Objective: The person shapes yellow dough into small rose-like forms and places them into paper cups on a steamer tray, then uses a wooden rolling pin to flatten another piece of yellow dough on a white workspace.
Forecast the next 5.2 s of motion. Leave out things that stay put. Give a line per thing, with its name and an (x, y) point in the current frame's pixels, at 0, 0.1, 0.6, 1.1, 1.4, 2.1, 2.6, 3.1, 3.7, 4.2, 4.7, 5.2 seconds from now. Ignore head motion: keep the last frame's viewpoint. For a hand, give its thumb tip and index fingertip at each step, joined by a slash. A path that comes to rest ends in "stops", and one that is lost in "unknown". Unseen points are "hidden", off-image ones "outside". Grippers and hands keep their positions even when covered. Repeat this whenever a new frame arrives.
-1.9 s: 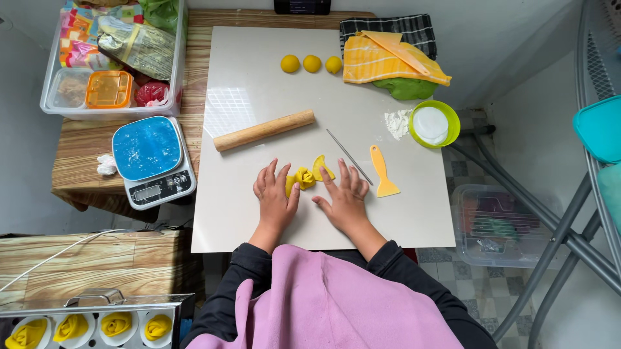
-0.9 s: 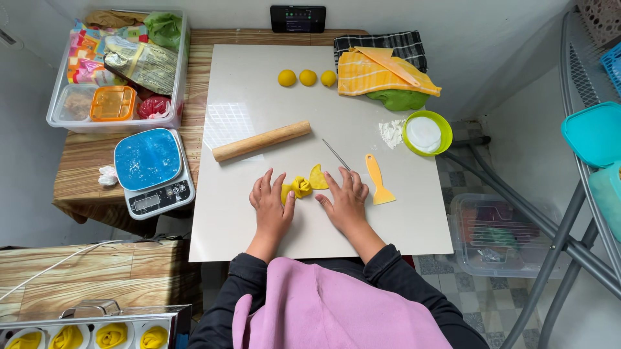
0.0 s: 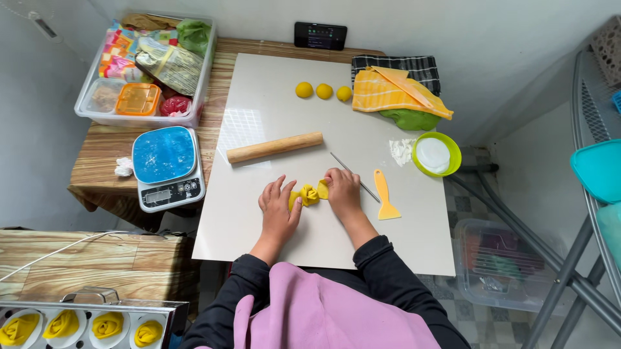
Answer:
left hand: (298, 199)/(296, 183) (300, 200)/(297, 184) (298, 199)/(296, 184) (313, 191)/(314, 174) (324, 182)/(325, 183) (312, 176)/(313, 178) (309, 176)/(311, 178) (310, 179)/(310, 181) (302, 181)/(303, 183) (303, 179)/(305, 179) (301, 182)/(304, 181) (299, 184)/(303, 182)
right hand: (325, 177)/(328, 180) (322, 179)/(325, 181) (323, 179)/(326, 172) (322, 185)/(325, 178) (326, 183)/(332, 176) (319, 194)/(318, 192) (322, 192)/(319, 187) (322, 198)/(325, 198) (315, 198)/(319, 199) stops

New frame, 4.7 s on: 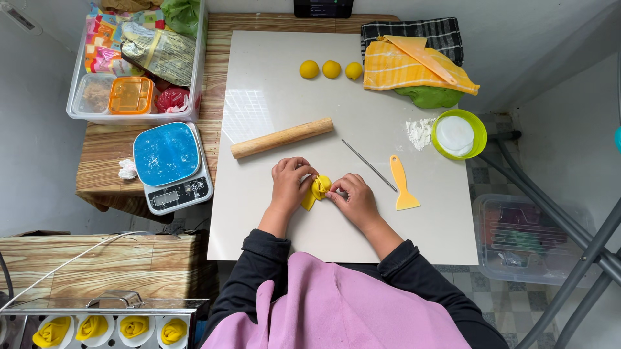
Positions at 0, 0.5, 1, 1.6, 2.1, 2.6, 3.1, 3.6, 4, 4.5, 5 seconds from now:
left hand: (312, 176)/(315, 175) (310, 178)/(314, 176) (309, 178)/(316, 172) (308, 181)/(313, 179) (302, 183)/(312, 178) (306, 186)/(312, 183) (309, 186)/(310, 184) (311, 186)/(310, 183) (312, 185)/(310, 184) (307, 193)/(307, 186) (313, 203)/(310, 189)

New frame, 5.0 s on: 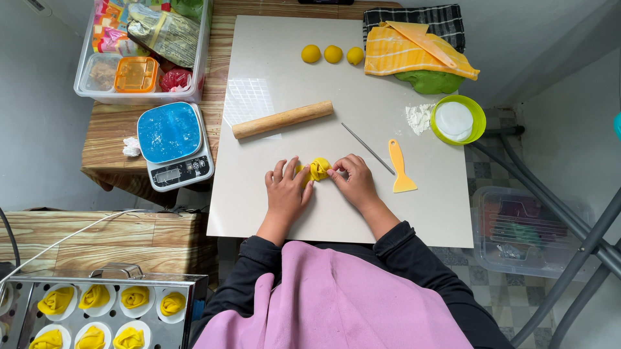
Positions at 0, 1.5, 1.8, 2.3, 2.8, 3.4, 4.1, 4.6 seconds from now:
left hand: (311, 182)/(308, 169) (308, 180)/(298, 167) (308, 180)/(297, 168) (308, 181)/(298, 169) (304, 178)/(294, 167) (300, 172)/(295, 162) (297, 166)/(293, 167) (302, 160)/(301, 153)
right hand: (329, 170)/(335, 172) (330, 171)/(336, 172) (330, 171)/(336, 173) (334, 168)/(341, 170) (343, 159)/(344, 160) (341, 162)/(343, 159) stops

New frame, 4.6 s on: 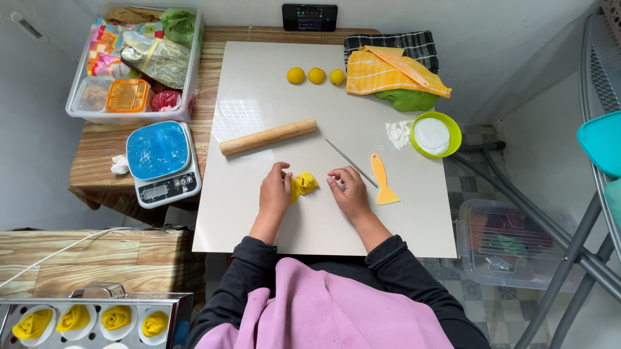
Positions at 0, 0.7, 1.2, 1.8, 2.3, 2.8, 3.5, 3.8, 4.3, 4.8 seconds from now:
left hand: (288, 175)/(287, 168) (290, 173)/(287, 159) (298, 170)/(291, 156) (295, 171)/(292, 159) (307, 193)/(289, 168) (295, 195)/(289, 171) (293, 193)/(291, 176) (294, 193)/(291, 174) (296, 194)/(294, 176) (297, 195)/(301, 178)

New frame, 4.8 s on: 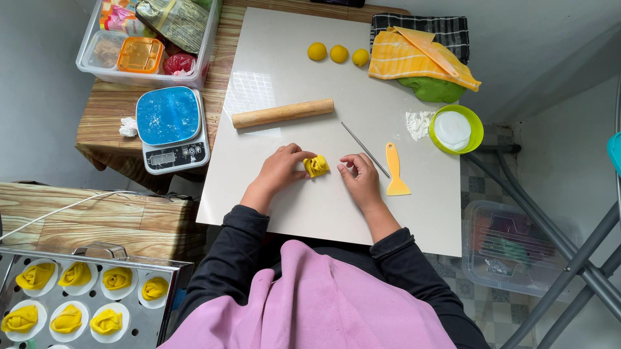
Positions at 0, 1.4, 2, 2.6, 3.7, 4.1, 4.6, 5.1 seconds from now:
round white paper liner: hidden hidden hidden hidden hidden (452, 124) (452, 124) (352, 162)
left hand: (308, 175)/(313, 158) (312, 173)/(308, 153) (318, 170)/(310, 150) (320, 173)/(311, 149) (366, 191)/(363, 158) (335, 191)/(333, 164) (317, 179)/(305, 153) (319, 176)/(314, 156)
right hand: (338, 165)/(342, 162) (347, 170)/(349, 193) (390, 155)/(393, 154) (338, 174)/(342, 157) (402, 198)/(403, 189) (459, 128)/(473, 118) (466, 120)/(474, 106) (363, 163)/(371, 147)

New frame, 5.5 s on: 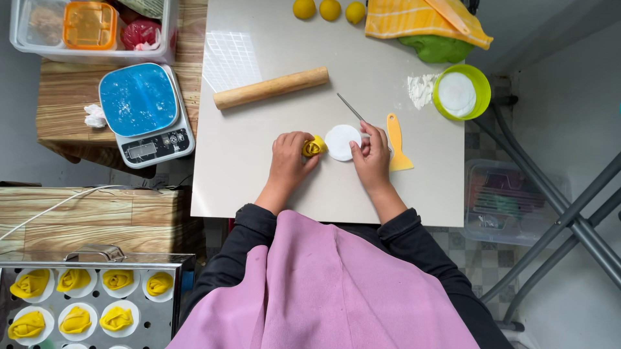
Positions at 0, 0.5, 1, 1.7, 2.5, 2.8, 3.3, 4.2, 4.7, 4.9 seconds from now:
yellow dough rose: (313, 146) (316, 151) (310, 149) (324, 147) (318, 148) (319, 149) (321, 146) (256, 224) (170, 327) (146, 347)
round white paper liner: (343, 142) (336, 146) (334, 149) (329, 148) (317, 148) (317, 149) (319, 147) (254, 230) (165, 337) outside
left hand: (316, 156)/(310, 140) (319, 158)/(315, 146) (308, 161)/(314, 140) (329, 157)/(326, 138) (303, 177)/(293, 152) (304, 165)/(306, 145) (308, 159)/(305, 155) (248, 222)/(255, 214) (153, 343)/(160, 330) outside/(138, 345)
right hand: (355, 142)/(363, 124) (340, 149)/(341, 137) (343, 152)/(342, 138) (346, 152)/(343, 130) (309, 163)/(323, 133) (316, 160)/(320, 132) (315, 154)/(324, 127) (256, 248)/(231, 222) (183, 334)/(135, 323) (196, 270)/(162, 249)

